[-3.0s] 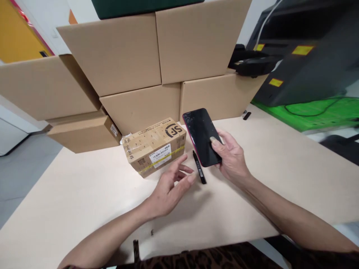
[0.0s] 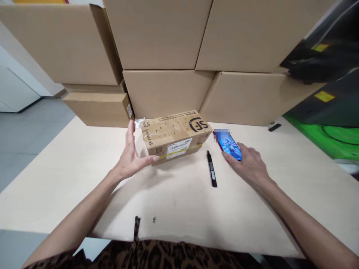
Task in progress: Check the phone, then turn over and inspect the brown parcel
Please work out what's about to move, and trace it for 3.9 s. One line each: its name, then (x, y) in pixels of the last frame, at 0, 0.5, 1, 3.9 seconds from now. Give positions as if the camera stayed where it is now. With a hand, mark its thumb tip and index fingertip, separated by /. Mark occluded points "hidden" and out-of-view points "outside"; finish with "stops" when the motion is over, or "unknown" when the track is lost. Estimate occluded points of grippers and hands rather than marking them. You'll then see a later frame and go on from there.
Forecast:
brown SF parcel with yellow tape: (175, 137) (181, 140) (181, 136) (178, 151)
left hand: (157, 159)/(132, 119) (158, 137)/(157, 124) (147, 135)/(146, 128) (154, 167)/(149, 125)
right hand: (224, 152)/(236, 143) (200, 136)/(195, 121) (196, 128)/(191, 129) (196, 165)/(200, 119)

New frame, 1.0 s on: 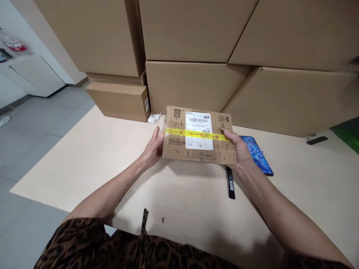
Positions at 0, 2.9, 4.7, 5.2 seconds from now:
brown SF parcel with yellow tape: (198, 136) (197, 154) (212, 137) (204, 132)
left hand: (164, 132)/(161, 123) (168, 166)/(170, 122) (160, 149)/(165, 112) (153, 124)/(171, 124)
right hand: (219, 130)/(212, 130) (217, 172)/(237, 122) unknown

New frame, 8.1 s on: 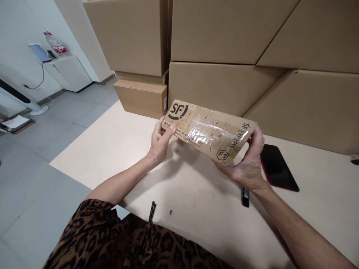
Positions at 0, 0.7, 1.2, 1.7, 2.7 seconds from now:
brown SF parcel with yellow tape: (207, 132) (208, 131) (198, 135) (201, 136) (199, 138)
left hand: (176, 123)/(167, 111) (175, 130)/(167, 110) (238, 224)/(246, 169) (200, 156)/(205, 113) (208, 178)/(220, 128)
right hand: (209, 162)/(253, 125) (208, 162)/(252, 125) (211, 156)/(241, 134) (201, 164)/(240, 131) (198, 166)/(241, 137)

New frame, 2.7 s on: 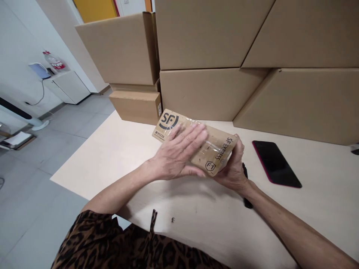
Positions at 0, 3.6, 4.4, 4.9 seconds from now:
brown SF parcel with yellow tape: (195, 142) (204, 140) (202, 146) (202, 144)
left hand: (205, 182)/(211, 132) (170, 129)/(176, 113) (177, 136)/(183, 134) (174, 135)/(182, 134)
right hand: (197, 170)/(234, 139) (234, 138)/(226, 138) (259, 121)/(238, 123) (240, 143)/(242, 115)

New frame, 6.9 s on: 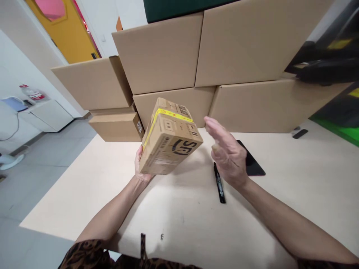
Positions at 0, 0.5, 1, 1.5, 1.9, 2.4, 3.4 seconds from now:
brown SF parcel with yellow tape: (168, 137) (175, 145) (172, 153) (176, 154) (180, 156) (182, 154) (178, 149)
left hand: (144, 146)/(153, 143) (162, 151)/(158, 139) (169, 177)/(150, 138) (166, 159)/(153, 138) (175, 159)/(163, 135) (161, 155)/(164, 137) (163, 158)/(164, 135)
right hand: (206, 152)/(205, 123) (194, 154)/(196, 130) (177, 170)/(186, 135) (196, 152)/(190, 137) (183, 162)/(191, 133) (191, 154)/(194, 136) (187, 154)/(186, 142)

